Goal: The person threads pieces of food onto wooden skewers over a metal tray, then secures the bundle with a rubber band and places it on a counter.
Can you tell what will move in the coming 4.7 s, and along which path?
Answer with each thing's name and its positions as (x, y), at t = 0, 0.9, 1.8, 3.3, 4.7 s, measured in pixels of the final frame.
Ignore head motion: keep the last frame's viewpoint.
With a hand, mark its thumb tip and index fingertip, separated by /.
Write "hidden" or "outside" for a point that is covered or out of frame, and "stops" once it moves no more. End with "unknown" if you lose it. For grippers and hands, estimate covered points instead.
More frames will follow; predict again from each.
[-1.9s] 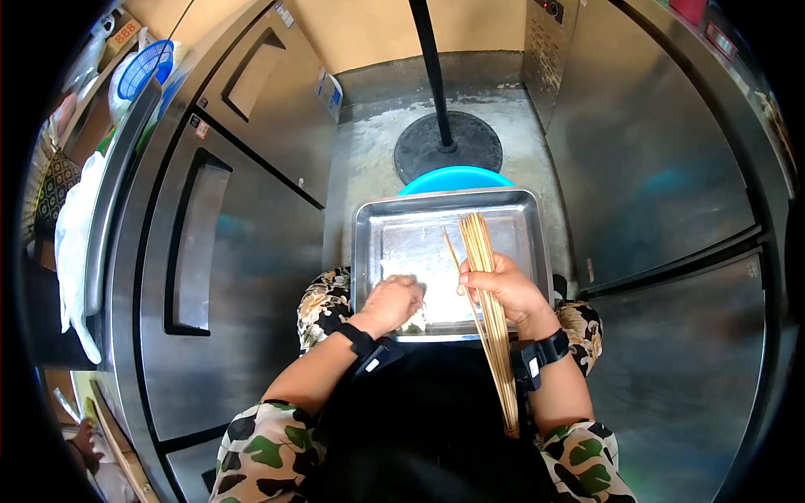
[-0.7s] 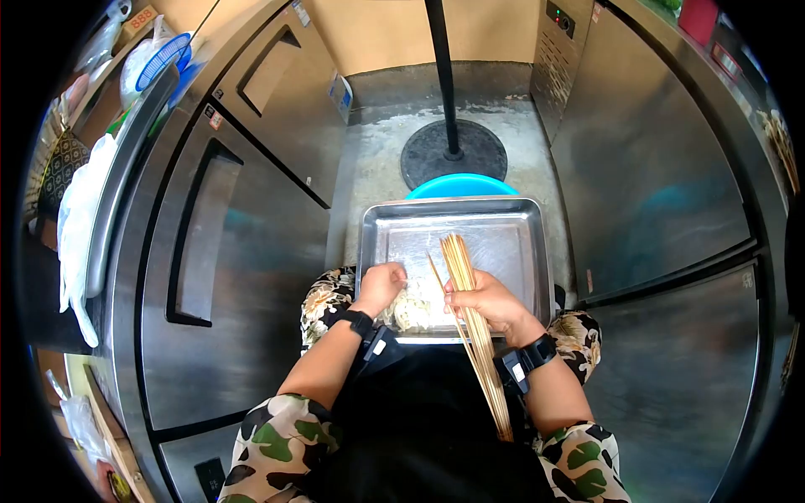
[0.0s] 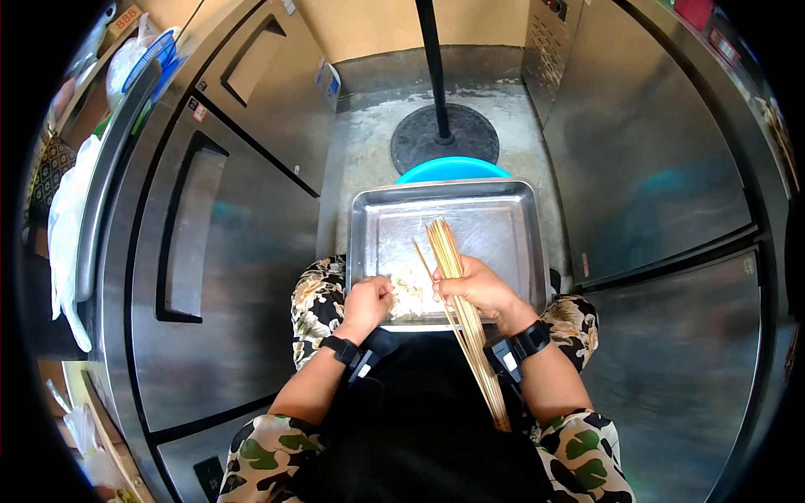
pale food strip: hidden hidden (398, 255) (392, 239) (407, 255)
left hand: (391, 294)/(385, 291) (391, 284)/(389, 276) (396, 261)/(404, 249) (388, 242)/(384, 228) (399, 251)/(407, 247)

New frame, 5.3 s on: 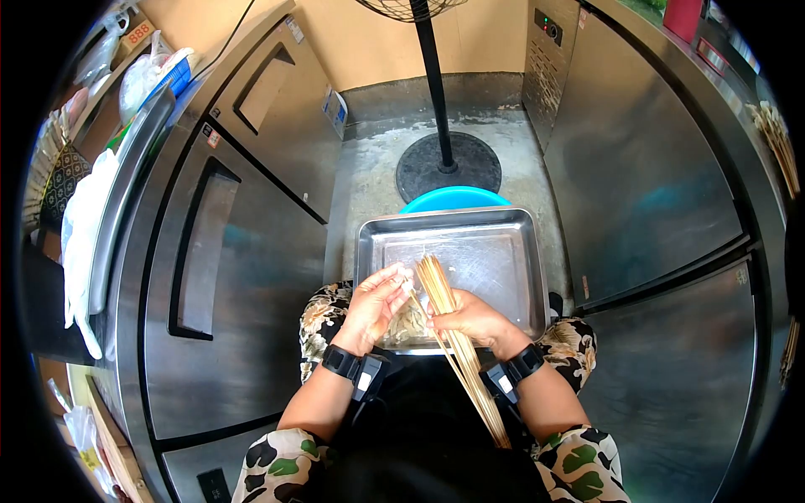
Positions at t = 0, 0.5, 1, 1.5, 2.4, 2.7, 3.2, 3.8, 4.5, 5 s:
pale food strip: (404, 274) (408, 279) (433, 284) (429, 283) (423, 285) (422, 288) (418, 289) (412, 301) stops
pale food strip: hidden hidden hidden hidden (395, 292) (389, 290) (388, 291) (391, 275) stops
left hand: (398, 276)/(402, 266) (406, 282)/(407, 274) (391, 289)/(391, 272) (392, 301)/(396, 294) (393, 298)/(392, 293) (391, 294)/(388, 292) (384, 288)/(387, 276) (389, 276)/(384, 263) stops
right hand: (430, 325)/(429, 313) (430, 324)/(430, 312) (444, 316)/(446, 305) (441, 315)/(444, 303) (437, 318)/(439, 305) (435, 319)/(438, 307) (434, 320)/(435, 309) (425, 331)/(425, 319) stops

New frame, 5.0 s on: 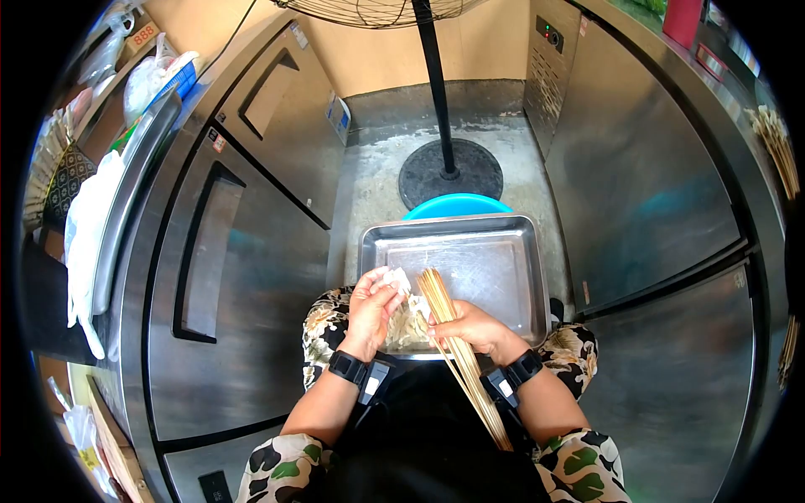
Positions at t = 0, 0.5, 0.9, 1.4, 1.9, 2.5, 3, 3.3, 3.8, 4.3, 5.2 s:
pale food strip: (396, 279) (392, 305) (399, 313) (397, 283) (397, 284) (398, 283) (396, 281) (399, 281) (403, 286) (405, 285) (410, 292)
left hand: (394, 284)/(386, 269) (398, 313)/(394, 300) (394, 303)/(395, 301) (391, 280)/(393, 276) (393, 287)/(391, 275) (390, 286)/(389, 275) (388, 283)/(386, 273) (393, 284)/(390, 275) (398, 285)/(397, 277) (397, 279)/(401, 270) (400, 285)/(406, 282)

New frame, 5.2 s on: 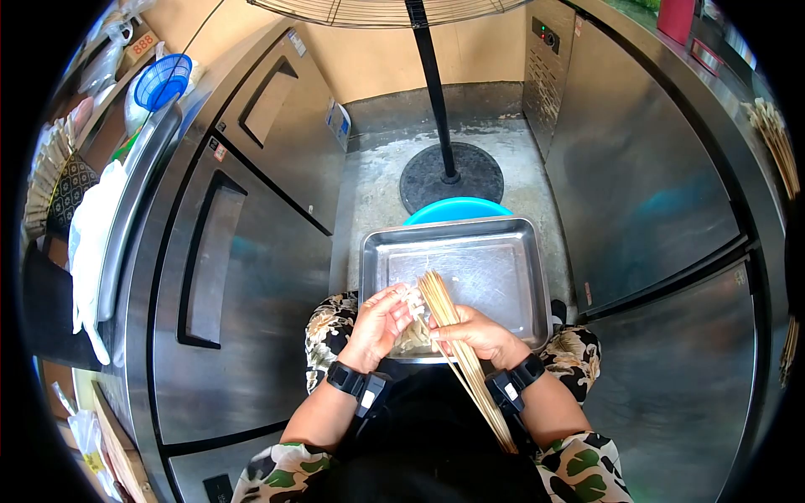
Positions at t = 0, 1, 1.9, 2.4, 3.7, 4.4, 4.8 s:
bundle of wooden skewers: (468, 360) (477, 357) (482, 357) (475, 363) (485, 360) (475, 363) (471, 366)
pale food strip: (418, 309) (436, 312) (441, 321) hidden hidden hidden hidden
pale food strip: (410, 297) (432, 306) (440, 317) (435, 329) (446, 324) hidden hidden
pale food strip: hidden hidden hidden hidden (415, 319) (401, 299) (405, 293)
left hand: (400, 290)/(406, 286) (417, 299)/(417, 293) (430, 306)/(420, 295) (436, 292)/(437, 290) (411, 330)/(422, 316) (393, 293)/(398, 289) (401, 292)/(403, 285)
right hand: (432, 333)/(432, 326) (443, 326)/(444, 319) (453, 327)/(452, 329) (444, 335)/(444, 334) (456, 328)/(456, 326) (444, 332)/(444, 332) (435, 338)/(437, 336)

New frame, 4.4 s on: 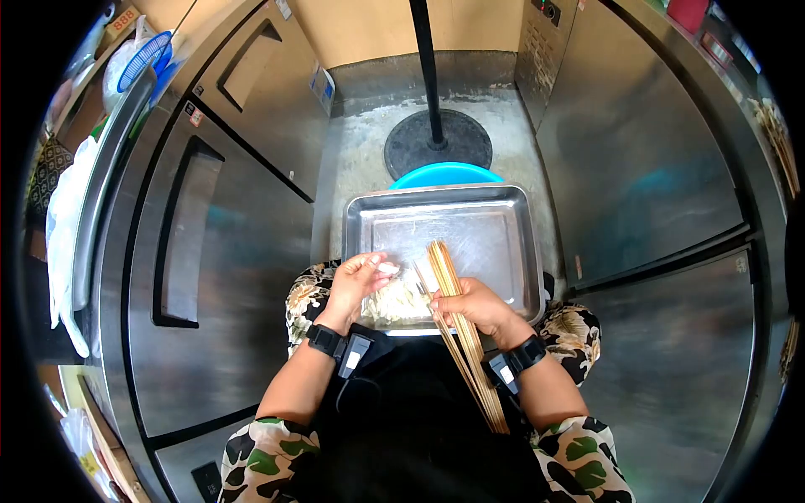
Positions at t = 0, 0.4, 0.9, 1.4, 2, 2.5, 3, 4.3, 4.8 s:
pale food strip: (387, 268) (393, 262) (399, 265) (398, 264) (403, 274) (406, 281) (403, 276) (405, 285) (422, 287)
left hand: (380, 262)/(385, 257) (388, 261)/(391, 252) (403, 268)/(402, 257) (395, 262)/(394, 248) (399, 270)/(407, 269) (396, 272)/(407, 265) (397, 269)/(405, 263) (400, 275)/(407, 270) (421, 285)/(422, 269)

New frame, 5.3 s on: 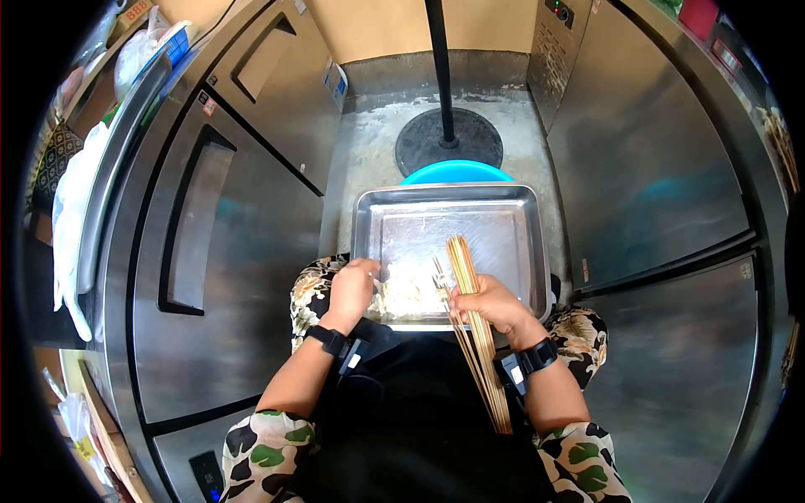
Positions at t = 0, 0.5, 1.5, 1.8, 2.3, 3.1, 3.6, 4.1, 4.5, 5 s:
bundle of wooden skewers: (481, 334) (477, 332) (471, 337) stops
pale food strip: hidden (386, 271) (390, 269) (389, 262) (389, 273) (383, 293) (398, 264) (400, 263) (401, 266) (406, 258)
left hand: (366, 275)/(376, 269) (386, 282)/(383, 278) (385, 269)/(398, 265) (395, 267)/(400, 265) (386, 283)/(390, 278) (380, 297)/(380, 298) (392, 273)/(395, 262) (395, 267)/(400, 260) (400, 274)/(406, 268) (405, 264)/(405, 253)
right hand: (452, 297)/(453, 300) (448, 302)/(448, 300) (439, 310)/(439, 307) (437, 313)/(436, 312) (435, 315)/(434, 312) (436, 314)/(436, 312) (429, 318)/(428, 316) stops

